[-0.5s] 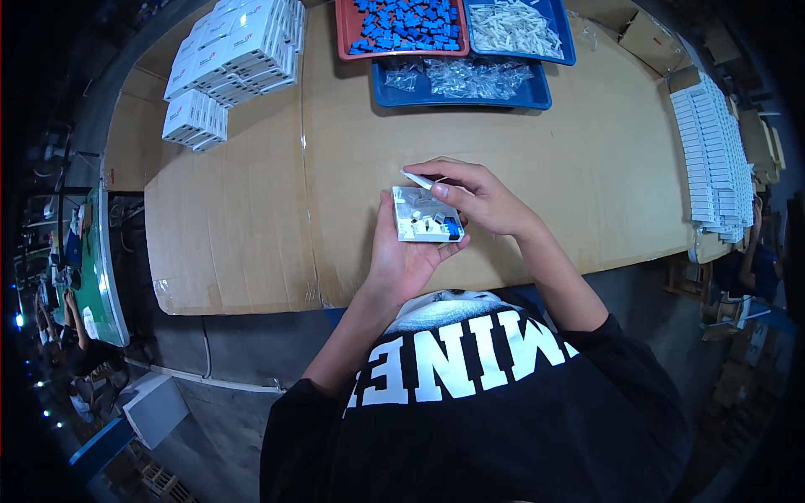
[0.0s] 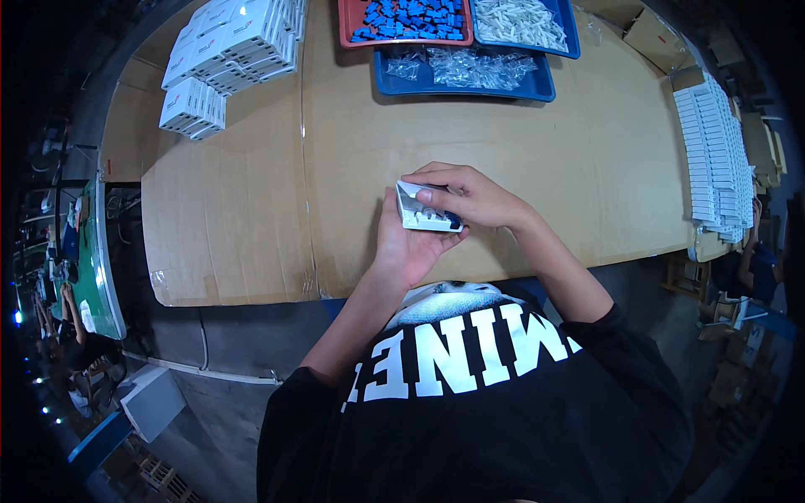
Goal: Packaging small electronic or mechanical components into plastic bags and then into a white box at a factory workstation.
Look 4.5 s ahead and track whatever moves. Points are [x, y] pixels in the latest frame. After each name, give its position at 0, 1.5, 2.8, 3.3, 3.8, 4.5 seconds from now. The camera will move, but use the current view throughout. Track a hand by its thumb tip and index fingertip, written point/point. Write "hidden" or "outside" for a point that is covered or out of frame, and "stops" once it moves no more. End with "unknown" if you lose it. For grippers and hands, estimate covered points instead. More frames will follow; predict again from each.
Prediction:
white plastic box base with components: [426, 214] [426, 225] [413, 236] [419, 240] [438, 226] [440, 240]
white box lid with red logo: [425, 191] [427, 206] [431, 226] [437, 238] [443, 240] [442, 250]
left hand: [398, 185]/[440, 179] [399, 196]/[432, 191] [386, 194]/[431, 185] [437, 227]/[434, 195] [434, 256]/[426, 215] [436, 263]/[432, 224]
right hand: [422, 196]/[405, 183] [417, 217]/[406, 204] [434, 268]/[406, 203] [441, 290]/[425, 207] [465, 242]/[453, 203] [468, 252]/[452, 215]

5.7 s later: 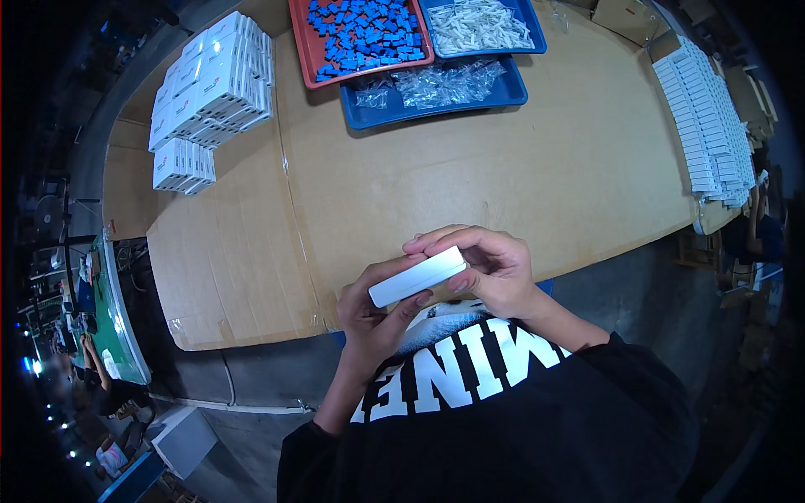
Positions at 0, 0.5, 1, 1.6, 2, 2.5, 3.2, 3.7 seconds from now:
white plastic box base with components: [416, 274] [386, 232] [424, 231] [425, 255] [422, 257] [415, 240] [402, 220] [415, 220]
white box lid with red logo: [419, 284] [395, 248] [427, 251] [430, 267] [427, 268] [424, 254] [415, 236] [420, 231]
left hand: [427, 296]/[410, 260] [365, 253]/[367, 223] [418, 255]/[406, 215] [421, 280]/[411, 245] [417, 280]/[408, 247] [414, 265]/[403, 237] [398, 241]/[388, 220] [388, 231]/[395, 210]
right hand: [452, 288]/[428, 251] [420, 261]/[412, 219] [436, 251]/[431, 209] [447, 271]/[436, 233] [444, 274]/[433, 238] [436, 250]/[429, 214] [423, 234]/[417, 209] [442, 226]/[433, 199]

